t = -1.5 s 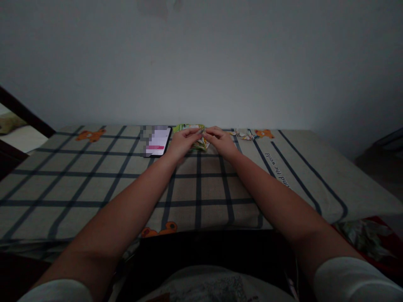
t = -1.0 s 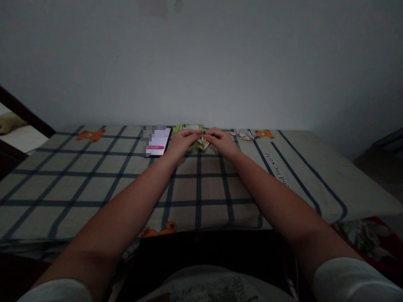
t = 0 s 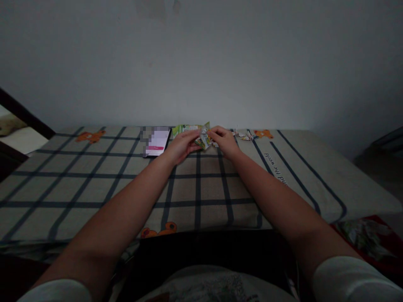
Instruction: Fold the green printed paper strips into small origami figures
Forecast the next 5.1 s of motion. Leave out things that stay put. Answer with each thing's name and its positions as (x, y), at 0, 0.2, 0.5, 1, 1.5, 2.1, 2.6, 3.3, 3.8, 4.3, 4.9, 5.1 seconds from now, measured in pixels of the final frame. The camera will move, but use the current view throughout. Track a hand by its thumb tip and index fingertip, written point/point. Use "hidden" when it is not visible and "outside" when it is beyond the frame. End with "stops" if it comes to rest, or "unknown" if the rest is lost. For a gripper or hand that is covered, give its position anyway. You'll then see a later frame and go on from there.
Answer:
right hand: (206, 133)/(208, 137) (206, 133)/(208, 137) (205, 133)/(204, 136) (205, 133)/(202, 137) (202, 139)/(200, 139) (205, 131)/(204, 137) (204, 133)/(201, 135) (205, 133)/(203, 135) (203, 135)/(203, 137) stops

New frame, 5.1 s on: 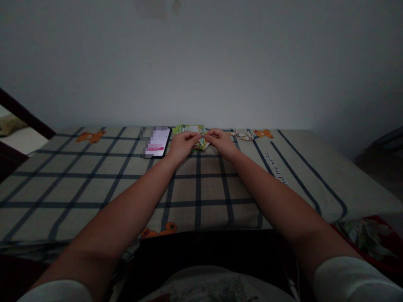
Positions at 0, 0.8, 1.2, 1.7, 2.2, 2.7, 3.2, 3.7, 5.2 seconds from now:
left hand: (204, 135)/(201, 136) (204, 137)/(203, 132) (205, 138)/(203, 131) (207, 139)/(204, 129) (206, 143)/(203, 128) (204, 134)/(202, 134) (203, 135)/(202, 136) (204, 136)/(201, 138) (207, 141)/(202, 145)

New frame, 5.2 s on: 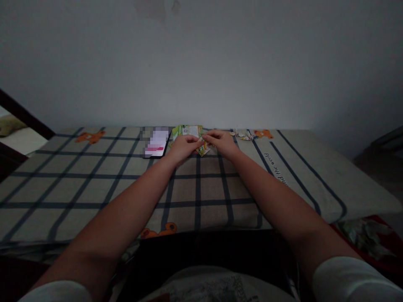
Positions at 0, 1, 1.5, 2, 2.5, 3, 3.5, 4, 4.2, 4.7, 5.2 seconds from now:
green printed folded paper: (203, 147) (203, 146) (204, 146) (203, 146) (202, 142) (202, 141) (202, 138) (200, 137) (200, 137) (197, 133) (197, 132)
left hand: (207, 142)/(202, 145) (205, 140)/(204, 143) (206, 140)/(204, 143) (205, 140)/(203, 143) (203, 136)/(202, 138) (202, 135)/(201, 137) (203, 138)/(201, 130) (204, 139)/(200, 129) (204, 140)/(200, 130) (201, 136)/(195, 127) (200, 135)/(194, 127)

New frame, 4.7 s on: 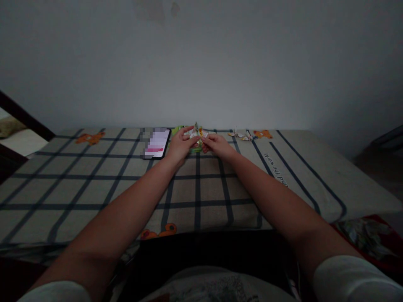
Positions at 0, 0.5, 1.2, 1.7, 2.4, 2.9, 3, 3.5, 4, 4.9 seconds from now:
green printed folded paper: (197, 133) (196, 133) (196, 132) (197, 133) (199, 139) stops
left hand: (201, 137)/(195, 128) (199, 136)/(194, 128) (200, 136)/(193, 127) (201, 137)/(196, 133) (202, 136)/(198, 136) (202, 138)/(199, 131) (202, 137)/(199, 134) (202, 138)/(199, 130) (202, 137)/(199, 137) (199, 136)/(197, 129)
right hand: (200, 137)/(203, 143) (200, 136)/(203, 144) (197, 138)/(201, 147) (196, 141)/(200, 149) (198, 139)/(203, 145) (201, 136)/(202, 140) (202, 136)/(203, 140) (201, 138)/(203, 134) (202, 138)/(202, 138) (202, 135)/(202, 139)

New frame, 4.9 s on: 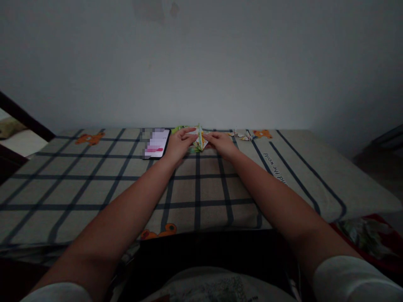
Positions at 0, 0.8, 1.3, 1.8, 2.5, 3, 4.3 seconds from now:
left hand: (199, 136)/(197, 130) (201, 135)/(200, 138) (202, 136)/(200, 140) (202, 135)/(199, 141) (202, 135)/(198, 142) (199, 133)/(193, 134) (193, 134)/(198, 130)
right hand: (202, 136)/(202, 139) (201, 138)/(204, 141) (200, 138)/(205, 140) (199, 139)/(204, 142) (197, 143)/(202, 150) (200, 142)/(204, 144) (203, 137)/(199, 133)

